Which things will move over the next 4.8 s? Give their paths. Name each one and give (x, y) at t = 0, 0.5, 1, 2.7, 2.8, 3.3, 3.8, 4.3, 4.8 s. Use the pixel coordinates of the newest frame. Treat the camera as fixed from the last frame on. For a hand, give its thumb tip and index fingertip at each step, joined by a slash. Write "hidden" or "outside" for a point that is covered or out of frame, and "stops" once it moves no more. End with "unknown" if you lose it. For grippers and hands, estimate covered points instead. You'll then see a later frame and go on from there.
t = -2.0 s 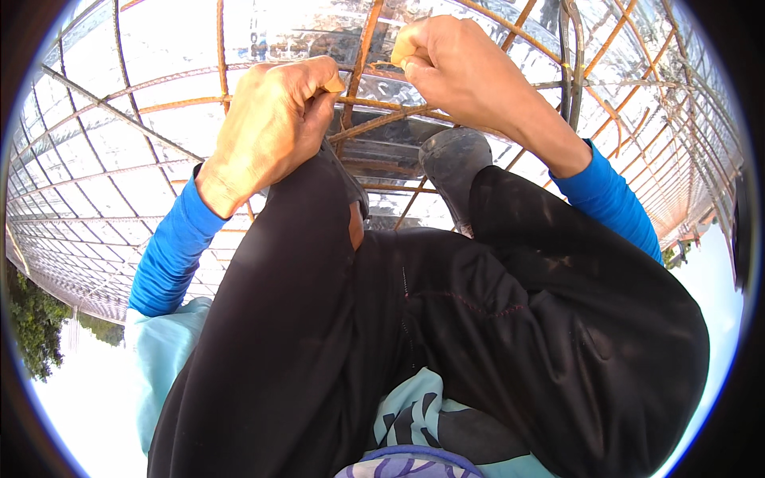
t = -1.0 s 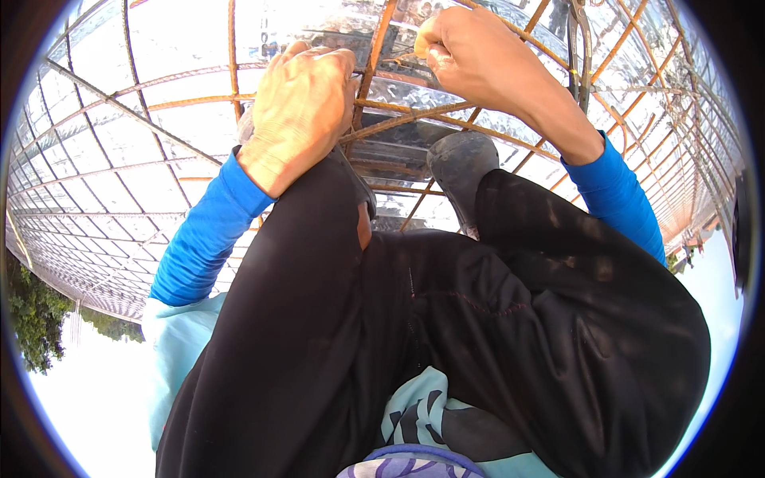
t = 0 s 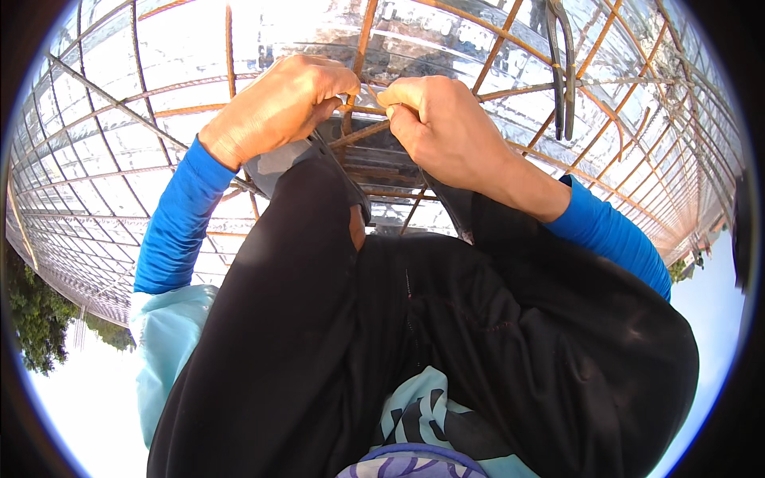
thin tie wire strands: (369, 94) (366, 97) (375, 92) (369, 104) (371, 104) (371, 99) (381, 142) (376, 142) (388, 134)
left hand: (336, 96)/(348, 86) (353, 82)/(359, 80) (336, 85)/(348, 78) (360, 77)/(365, 71) (362, 76)/(365, 70) (351, 87)/(355, 79) (358, 108)/(362, 93) (361, 99)/(362, 96) (358, 91)/(358, 88)
right hand: (397, 109)/(388, 108) (393, 115)/(391, 122) (395, 112)/(388, 111) (392, 121)/(393, 132) (393, 124)/(394, 135) (391, 119)/(400, 138) (398, 98)/(398, 115) (374, 87)/(373, 79) (378, 86)/(376, 73)

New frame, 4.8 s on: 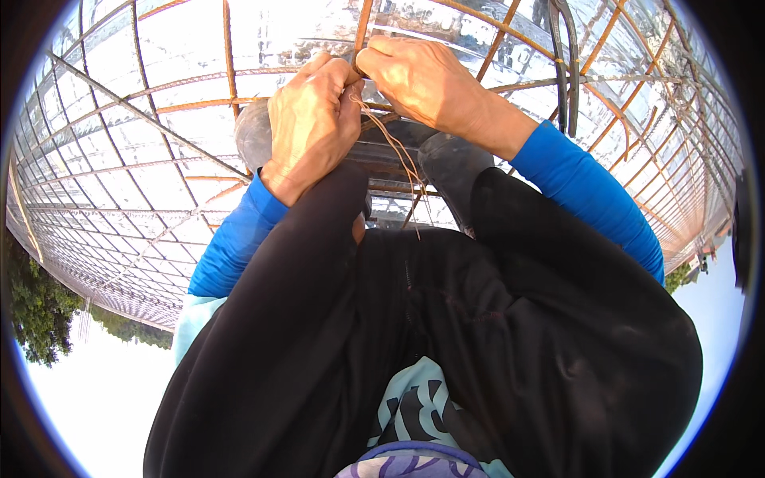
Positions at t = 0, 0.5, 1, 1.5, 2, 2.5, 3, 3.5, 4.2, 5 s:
metal tying pincers: (565, 57) (565, 57) (565, 57) (565, 57) (565, 57) (565, 57) (565, 57) (566, 28) (480, 130) (439, 77)
thin tie wire strands: (382, 129) (362, 49) (331, 74) (317, 87) (310, 64) (320, 64) (338, 89) hidden hidden hidden
left hand: (356, 85)/(355, 83) (353, 59)/(345, 61) (333, 57)/(336, 61) (324, 73)/(323, 72) (327, 76)/(328, 77) (310, 75)/(304, 71) (213, 188)/(200, 171) (254, 147)/(252, 117) (531, 139)/(538, 139) (494, 72)/(506, 64)
right hand: (376, 80)/(374, 68) (372, 76)/(376, 61) (367, 80)/(375, 74) (365, 93)/(388, 86) (368, 85)/(393, 93) (367, 83)/(385, 110) (551, 107)/(578, 100) (581, 91)/(575, 116) (552, 166)/(590, 163) (490, 111)/(524, 101)

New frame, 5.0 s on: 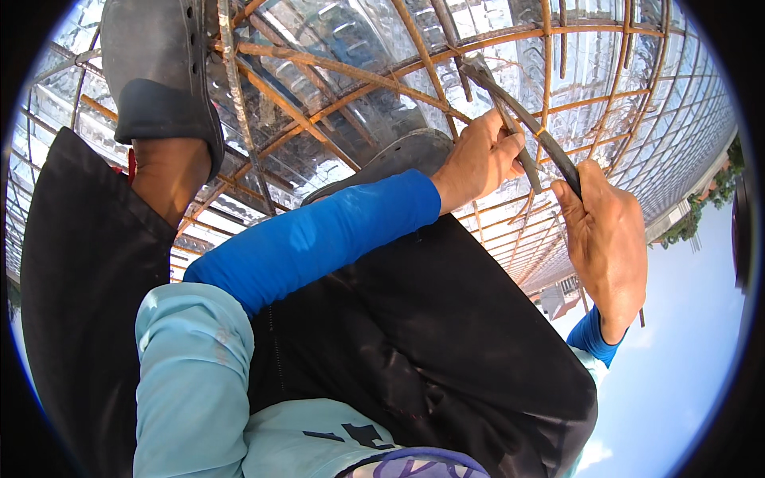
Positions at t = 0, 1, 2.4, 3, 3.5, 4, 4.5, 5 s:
metal tying pincers: (520, 122) (517, 118) (528, 123) (537, 104) (510, 125) (509, 120) (494, 120) (493, 121)
left hand: (521, 136)/(523, 134) (540, 145)/(547, 154) (519, 88)/(502, 101) (529, 83)/(512, 97) (527, 103)/(507, 130) (513, 85)/(515, 105) (523, 129)/(499, 130) (513, 127)/(489, 136)
right hand: (560, 180)/(583, 190) (556, 183)/(573, 187) (563, 195)/(573, 157) (591, 155)/(600, 147) (539, 179)/(526, 213) (521, 199)/(542, 157) (499, 187)/(499, 181) (491, 187)/(483, 198)

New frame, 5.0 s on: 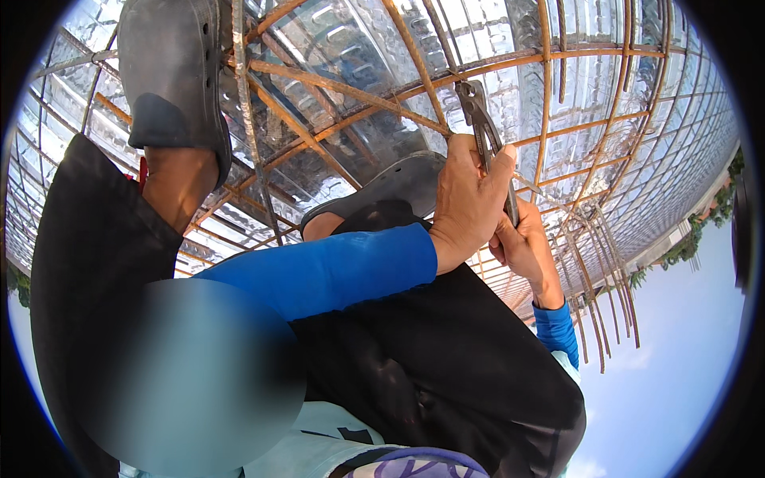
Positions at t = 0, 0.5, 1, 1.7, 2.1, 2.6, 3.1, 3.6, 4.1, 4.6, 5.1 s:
metal tying pincers: (490, 146) (524, 130) (519, 140) (506, 143) (506, 153) (494, 170) (485, 160) (502, 165) (515, 149) stops
left hand: (510, 151)/(488, 159) (542, 116)/(537, 155) (528, 98)/(531, 123) (532, 130)/(512, 147) (482, 149)/(484, 144) (458, 143)/(454, 156) (467, 144)/(462, 158) (469, 146)/(462, 159) (497, 152)/(486, 162) (521, 126)/(524, 138) (517, 123)/(524, 142)
right hand: (487, 209)/(480, 220) (555, 183)/(548, 203) (538, 197)/(533, 208) (533, 199)/(534, 189) (519, 200)/(512, 187) (502, 221)/(495, 192) (487, 217)/(478, 200) (503, 222)/(500, 196) (525, 210)/(531, 170) (538, 210)/(540, 158) (539, 209)/(542, 154)

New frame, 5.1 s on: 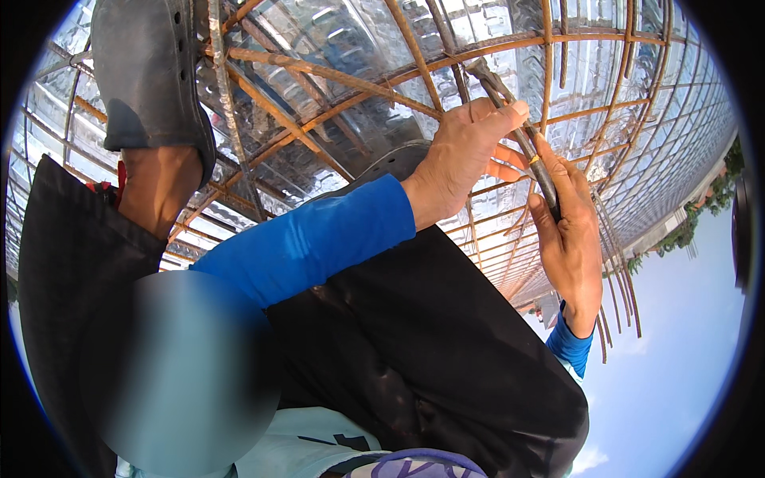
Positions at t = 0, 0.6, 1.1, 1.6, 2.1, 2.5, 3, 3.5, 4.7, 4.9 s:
metal tying pincers: (518, 129) (506, 123) (508, 126) (507, 135) (507, 132) (502, 129) (491, 138) (486, 127) (495, 120) (502, 124)
left hand: (517, 107)/(524, 127) (495, 109)/(516, 123) (490, 103)/(514, 118) (512, 105)/(496, 143) (473, 107)/(487, 126) (476, 112)/(488, 136) (476, 114)/(486, 152) (514, 138)/(483, 150) (518, 132)/(505, 145) (539, 137)/(512, 151)
right hand: (542, 197)/(544, 139) (543, 215)/(532, 142) (548, 214)/(531, 140) (523, 208)/(520, 154) (528, 206)/(524, 148) (519, 194)/(521, 173) (490, 199)/(492, 178) (495, 204)/(482, 201) (531, 217)/(552, 166) (540, 211)/(554, 165)

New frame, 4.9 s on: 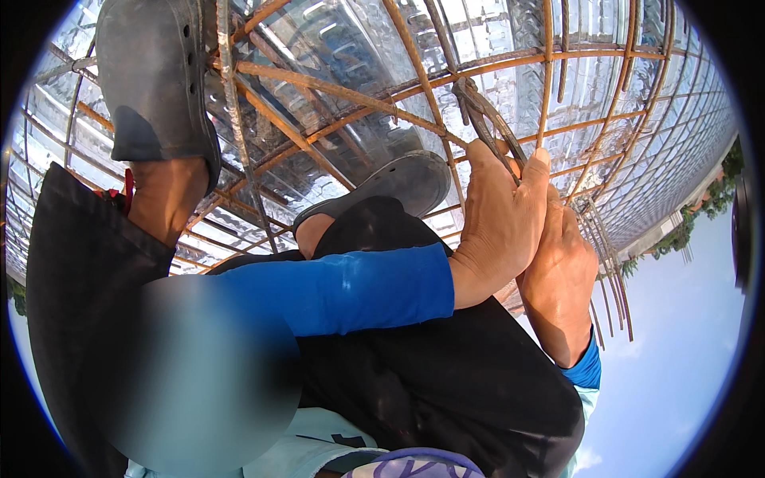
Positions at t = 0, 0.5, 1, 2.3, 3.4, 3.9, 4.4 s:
metal tying pincers: (500, 141) (499, 144) (510, 133) (495, 165) (488, 167) (475, 162) (465, 147)
thin tie wire strands: hidden hidden hidden (497, 103) (519, 126) (432, 199) (419, 198)
left hand: (534, 155)/(508, 167) (550, 191)/(517, 182) (561, 172)/(523, 165) (503, 178)/(498, 182) (476, 109)/(495, 103) (426, 133)/(452, 119) (416, 136)/(438, 123)
right hand: (533, 224)/(549, 181) (535, 225)/(527, 202) (547, 202)/(539, 184) (527, 216)/(507, 208) (502, 226)/(489, 196) (463, 206)/(460, 195) (451, 188)/(452, 177)

